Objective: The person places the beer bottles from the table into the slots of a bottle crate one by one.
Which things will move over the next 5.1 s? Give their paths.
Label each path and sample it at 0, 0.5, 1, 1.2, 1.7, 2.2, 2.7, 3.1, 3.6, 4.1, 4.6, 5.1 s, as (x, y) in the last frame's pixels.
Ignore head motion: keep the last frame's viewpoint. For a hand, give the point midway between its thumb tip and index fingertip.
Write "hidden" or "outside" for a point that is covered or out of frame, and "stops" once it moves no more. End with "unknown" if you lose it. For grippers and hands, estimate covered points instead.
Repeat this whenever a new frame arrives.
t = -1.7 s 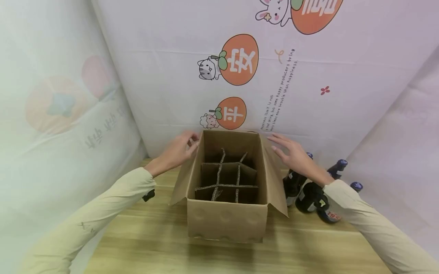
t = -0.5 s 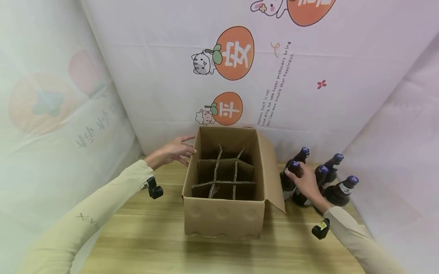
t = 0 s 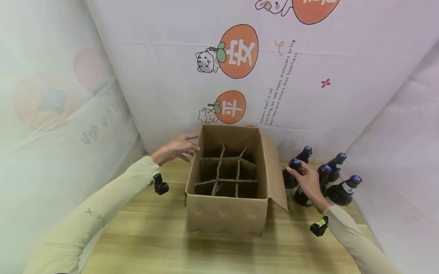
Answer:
dark beer bottle with blue cap: (291, 175) (291, 173) (291, 162) (293, 156) (300, 140) (287, 128) (270, 114) (244, 121) (225, 132) (218, 140) (212, 149) (212, 149)
right hand: (293, 166) (293, 162) (298, 145) (305, 135) (317, 113) (305, 99) (286, 85) (258, 91) (236, 106) (222, 118) (215, 145) (213, 141)

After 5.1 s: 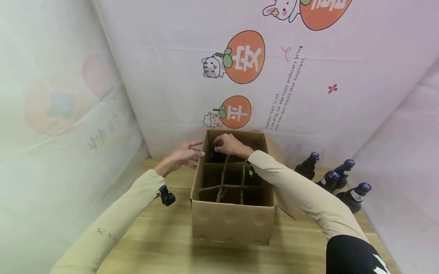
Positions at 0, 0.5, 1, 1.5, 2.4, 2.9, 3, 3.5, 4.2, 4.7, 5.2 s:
dark beer bottle with blue cap: (307, 168) (307, 168) (307, 168) (307, 168) (307, 168) (307, 168) (303, 173) (300, 172) (292, 165) (290, 163) (289, 157)
right hand: (219, 146) (230, 136) (252, 130) (269, 132) (293, 143) (311, 151) (313, 152) (312, 154) (300, 152) (302, 152) (304, 143)

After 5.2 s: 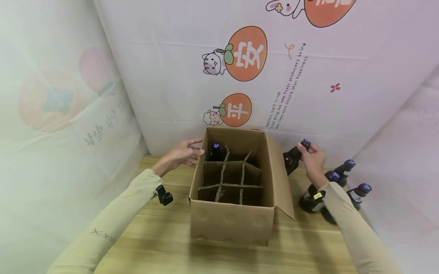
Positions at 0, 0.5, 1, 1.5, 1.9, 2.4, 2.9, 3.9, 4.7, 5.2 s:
dark beer bottle with blue cap: (293, 158) (297, 150) (305, 127) (286, 110) (254, 124) (249, 132) (243, 138) (240, 141) (236, 149) (235, 153)
right hand: (305, 143) (314, 126) (326, 100) (303, 79) (267, 92) (260, 104) (251, 110) (245, 117) (244, 139) (242, 150)

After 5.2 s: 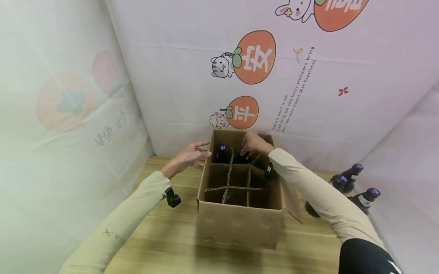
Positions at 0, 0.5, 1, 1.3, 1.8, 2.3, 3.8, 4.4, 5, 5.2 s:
dark beer bottle with blue cap and red-lettered label: (361, 202) (361, 202) (361, 202) (361, 202) (361, 202) (361, 202) (361, 202) (375, 215) (370, 214) (367, 213)
right hand: (248, 152) (246, 153) (245, 147) (248, 143) (258, 139) (279, 135) (349, 165) (342, 181) (336, 175) (336, 177)

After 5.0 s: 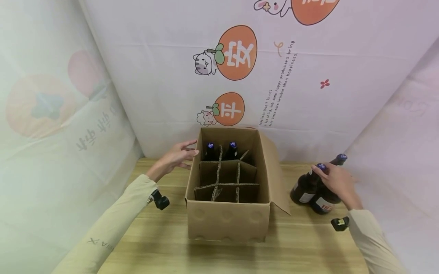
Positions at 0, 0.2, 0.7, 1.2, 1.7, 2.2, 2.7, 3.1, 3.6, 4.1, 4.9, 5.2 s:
dark beer bottle with blue cap and red-lettered label: (327, 197) (325, 197) (322, 195) (322, 192) (324, 193) (326, 192) (330, 190) (339, 180) (348, 157) (342, 142) (303, 130) (278, 132)
right hand: (322, 167) (321, 169) (322, 170) (337, 171) (342, 178) (344, 176) (353, 171) (366, 156) (377, 129) (379, 110) (327, 97) (295, 99)

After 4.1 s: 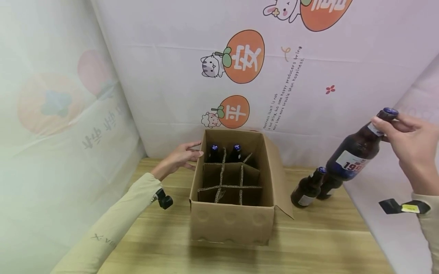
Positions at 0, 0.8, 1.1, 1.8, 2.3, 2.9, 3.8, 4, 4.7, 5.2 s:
dark beer bottle with blue cap and red-lettered label: (357, 149) (315, 136) (289, 137) (242, 141) (228, 150) (219, 153) (214, 167) (213, 171) (213, 176) (212, 176)
right hand: (386, 116) (335, 103) (302, 104) (247, 111) (230, 124) (221, 127) (214, 150) (213, 158) (214, 168) (216, 168)

